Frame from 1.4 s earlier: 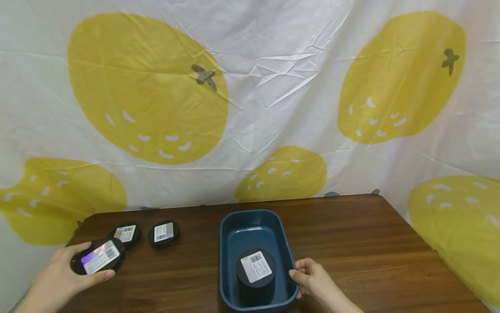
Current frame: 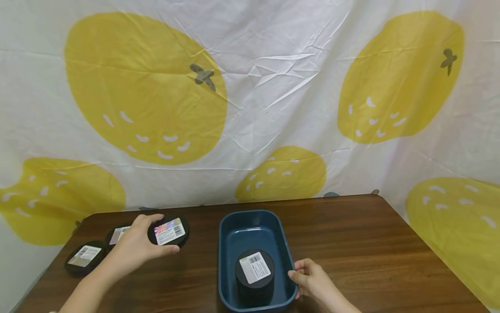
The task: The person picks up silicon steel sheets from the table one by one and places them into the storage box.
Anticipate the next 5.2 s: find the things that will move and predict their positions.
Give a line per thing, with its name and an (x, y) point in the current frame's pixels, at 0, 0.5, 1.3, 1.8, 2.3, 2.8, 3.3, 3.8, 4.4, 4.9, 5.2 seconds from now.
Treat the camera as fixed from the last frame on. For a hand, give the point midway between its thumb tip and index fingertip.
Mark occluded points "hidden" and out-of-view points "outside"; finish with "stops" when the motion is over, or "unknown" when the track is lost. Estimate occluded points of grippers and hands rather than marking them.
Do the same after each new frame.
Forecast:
black round case with barcode label: (169, 232) (201, 225) (227, 226) (233, 229) (240, 227) (247, 230) (250, 234) (251, 238) (251, 243) stops
left hand: (174, 225) (203, 220) (226, 220) (232, 222) (239, 222) (244, 225) (247, 228) (248, 233) (244, 237) stops

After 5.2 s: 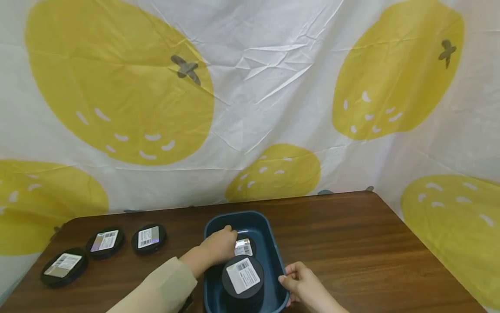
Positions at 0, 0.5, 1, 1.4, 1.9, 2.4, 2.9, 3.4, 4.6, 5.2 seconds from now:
left hand: (234, 239) (234, 234) (237, 230) (230, 228) (217, 231) (204, 234) (188, 240) (167, 244) (116, 245) (86, 247)

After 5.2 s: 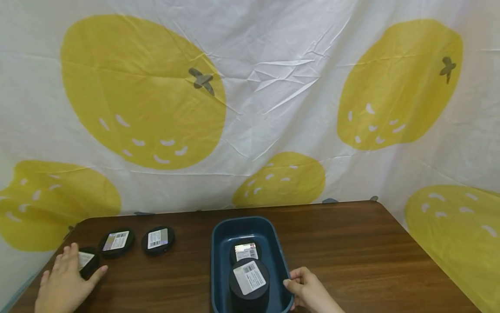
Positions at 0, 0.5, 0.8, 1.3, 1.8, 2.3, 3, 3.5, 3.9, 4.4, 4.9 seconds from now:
black round case with barcode label: (80, 263) (80, 263) (81, 261) (81, 261) (80, 262) (72, 264) (73, 257) (94, 250) (106, 245) (128, 239) (145, 235)
left hand: (98, 246) (88, 249) (86, 250) (86, 254) (86, 255) (83, 256) (83, 249) (101, 240) (113, 236) (135, 231) (151, 227)

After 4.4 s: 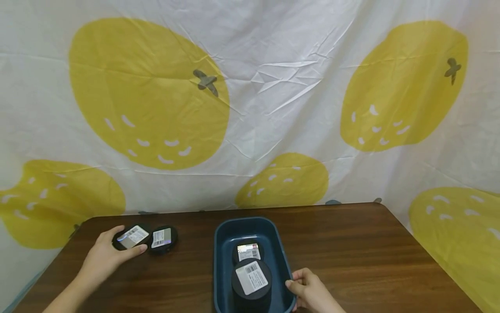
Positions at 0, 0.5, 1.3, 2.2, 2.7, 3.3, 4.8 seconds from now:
black round case with barcode label: (133, 237) (149, 233) (180, 229) (219, 229) (238, 233) (247, 241) (250, 247)
left hand: (138, 230) (154, 226) (184, 222) (220, 221) (238, 227) (246, 234) (245, 241)

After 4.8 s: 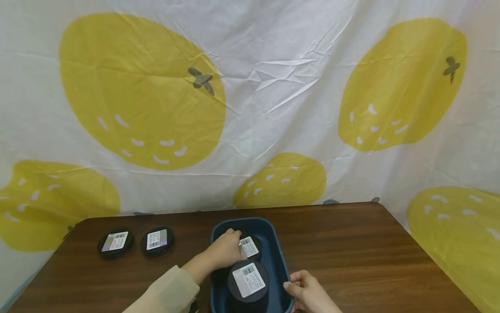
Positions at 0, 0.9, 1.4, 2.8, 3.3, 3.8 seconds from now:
left hand: (242, 242) (243, 238) (242, 228) (211, 234) (195, 236) (174, 236)

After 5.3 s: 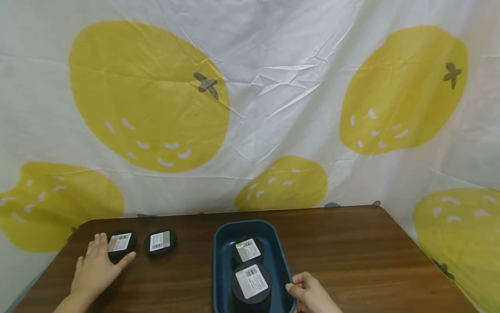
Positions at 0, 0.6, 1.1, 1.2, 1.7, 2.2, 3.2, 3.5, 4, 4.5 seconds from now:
left hand: (125, 235) (118, 236) (123, 236) (124, 235) (123, 237) (122, 238) (116, 242) (118, 242) (121, 243) (127, 240)

